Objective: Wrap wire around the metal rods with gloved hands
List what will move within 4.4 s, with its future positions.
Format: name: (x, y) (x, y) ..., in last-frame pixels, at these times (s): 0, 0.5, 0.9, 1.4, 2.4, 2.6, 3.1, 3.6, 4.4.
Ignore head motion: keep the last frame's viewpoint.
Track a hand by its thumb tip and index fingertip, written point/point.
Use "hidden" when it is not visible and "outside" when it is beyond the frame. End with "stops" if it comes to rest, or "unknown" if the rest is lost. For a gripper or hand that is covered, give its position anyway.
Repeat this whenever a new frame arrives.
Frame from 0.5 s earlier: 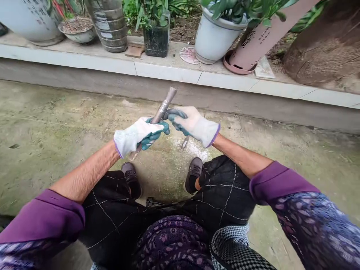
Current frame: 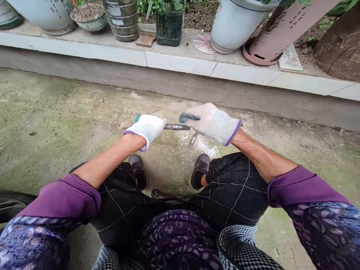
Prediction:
metal rods wrapped with wire: (160, 127) (163, 113) (158, 123) (169, 130) (167, 128) (166, 121) (159, 124) (166, 123) (164, 125)
left hand: (159, 131)/(160, 128) (161, 119)/(160, 115) (157, 127)/(159, 124) (167, 137)/(167, 136) (166, 131)/(167, 130) (166, 126)/(167, 124) (158, 127)/(161, 125) (165, 125)/(167, 123) (161, 129)/(164, 125)
right hand: (184, 123)/(183, 127) (179, 123)/(177, 126) (179, 125)/(178, 129) (184, 123)/(181, 124) (184, 117)/(179, 121) (176, 126)/(174, 128) (179, 123)/(181, 128) (178, 122)/(176, 124) (184, 117)/(182, 122)

